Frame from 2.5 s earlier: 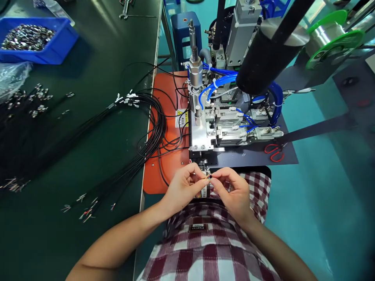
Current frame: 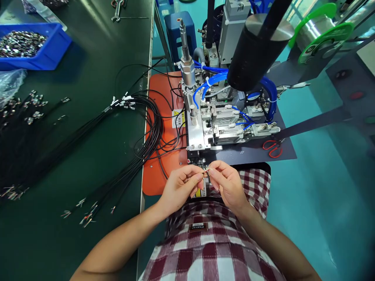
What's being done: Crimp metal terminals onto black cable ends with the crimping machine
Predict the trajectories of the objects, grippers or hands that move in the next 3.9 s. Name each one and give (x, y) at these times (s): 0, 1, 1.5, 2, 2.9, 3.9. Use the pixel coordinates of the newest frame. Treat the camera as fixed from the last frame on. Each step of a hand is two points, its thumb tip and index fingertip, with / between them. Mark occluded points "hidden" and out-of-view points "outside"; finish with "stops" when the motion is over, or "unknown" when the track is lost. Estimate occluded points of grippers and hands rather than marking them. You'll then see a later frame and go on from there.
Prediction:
right hand: (209, 169)/(210, 173) (214, 175)/(209, 166) (213, 175)/(210, 164) (212, 179)/(207, 169) (209, 174)/(209, 177) (204, 177)/(207, 180)

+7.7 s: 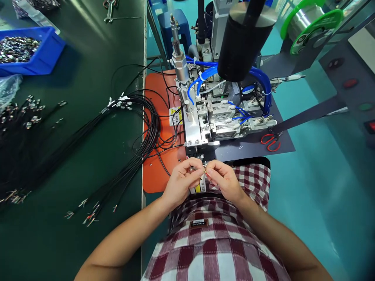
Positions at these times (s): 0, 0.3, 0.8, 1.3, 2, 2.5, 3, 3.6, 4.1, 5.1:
black cable: (161, 160) (155, 161) (150, 160) stops
left hand: (204, 170)/(202, 172) (201, 168)/(200, 166) (192, 162)/(200, 156) stops
right hand: (206, 168)/(210, 177) (208, 162)/(211, 169) (205, 153)/(207, 160) (206, 154)/(207, 160) (206, 155)/(207, 160) (205, 154)/(207, 161) (205, 154)/(207, 160) (206, 153)/(206, 157) stops

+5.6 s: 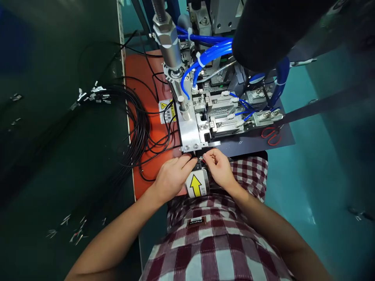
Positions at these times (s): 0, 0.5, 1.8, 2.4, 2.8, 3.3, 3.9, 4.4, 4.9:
black cable: (140, 170) (141, 171) (141, 174) (142, 181) (133, 186) (154, 154) stops
curved bundle of black cables: (141, 133) (141, 133) (141, 133) (141, 133) (141, 133) (141, 133) (141, 133) (141, 133) (130, 134)
left hand: (188, 164)/(196, 160) (191, 166)/(196, 160) (190, 165)/(199, 161) (190, 168)/(198, 160) (182, 177)/(187, 163) (173, 183)/(173, 166) (173, 164)/(171, 148) (144, 170)/(145, 161) (122, 170)/(126, 166)
right hand: (204, 154)/(206, 160) (206, 162)/(205, 166) (204, 154)/(206, 161) (204, 154)/(206, 161) (203, 153)/(206, 160) (209, 151)/(207, 160) (222, 157)/(218, 165) (228, 159)/(227, 167) (218, 170)/(220, 180)

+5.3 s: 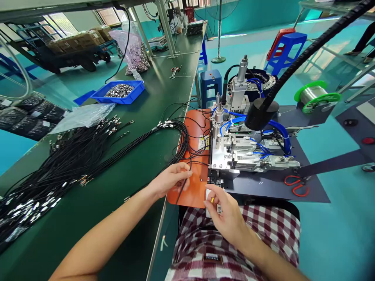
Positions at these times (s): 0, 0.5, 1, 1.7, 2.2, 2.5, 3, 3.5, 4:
black cable: (189, 169) (200, 165) (199, 167) (193, 177) (188, 176) stops
left hand: (195, 171)/(191, 174) (177, 169)/(171, 159) (167, 166)/(172, 158) (219, 201)/(221, 192) (229, 194)/(223, 197) (227, 195)/(223, 197) (227, 193)/(223, 197) stops
right hand: (207, 200)/(204, 188) (222, 197)/(214, 195) (231, 212)/(223, 221) (220, 198)/(218, 197) (233, 188)/(230, 190) (228, 187)/(228, 192) (229, 186)/(228, 190) (229, 193)/(226, 188) (230, 196)/(228, 184)

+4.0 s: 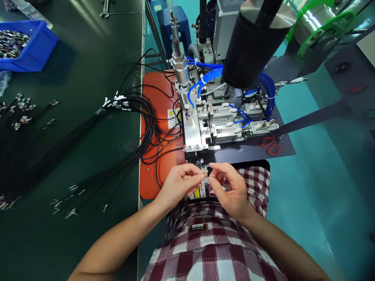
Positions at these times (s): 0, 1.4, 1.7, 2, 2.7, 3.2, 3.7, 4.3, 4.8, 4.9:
right hand: (212, 179)/(208, 168) (207, 176)/(206, 179) (209, 171)/(210, 173) (207, 170)/(207, 177) (205, 173)/(207, 176) stops

